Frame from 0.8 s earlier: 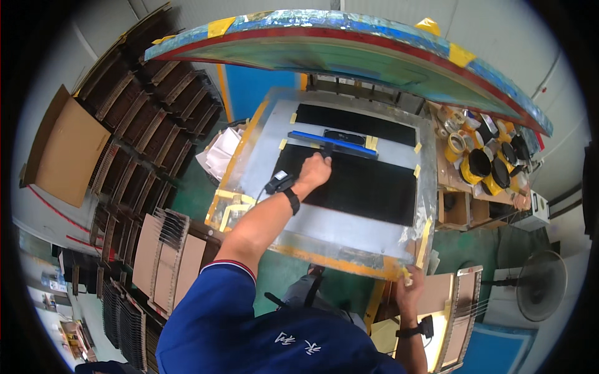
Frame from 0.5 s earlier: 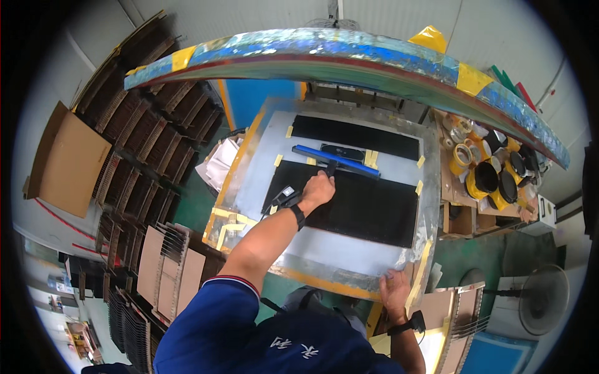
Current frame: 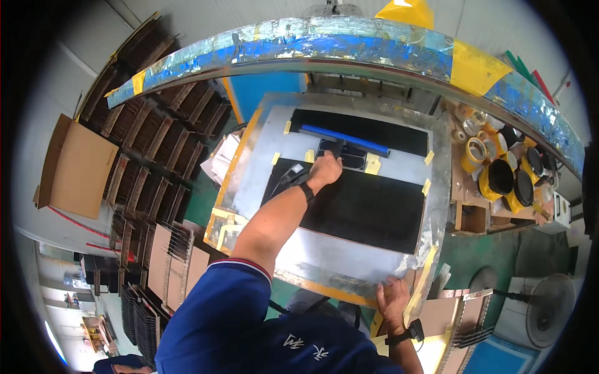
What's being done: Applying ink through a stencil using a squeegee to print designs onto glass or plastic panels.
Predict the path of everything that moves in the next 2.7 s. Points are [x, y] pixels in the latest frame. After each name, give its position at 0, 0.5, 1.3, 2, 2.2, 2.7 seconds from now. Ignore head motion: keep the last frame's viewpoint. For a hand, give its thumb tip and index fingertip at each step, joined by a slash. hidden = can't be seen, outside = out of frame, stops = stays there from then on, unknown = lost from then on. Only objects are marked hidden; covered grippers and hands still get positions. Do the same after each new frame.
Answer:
blue roller with black handle: [343, 140] [336, 163] [386, 284] outside outside hidden
left hand: [339, 163]/[329, 163] [330, 185]/[318, 184] [343, 293]/[346, 278] [387, 365]/[392, 359] [381, 348]/[389, 340] [279, 218]/[275, 205]
right hand: [381, 286]/[389, 280] [381, 286]/[388, 281] [369, 352]/[372, 353] outside outside [375, 294]/[378, 288]

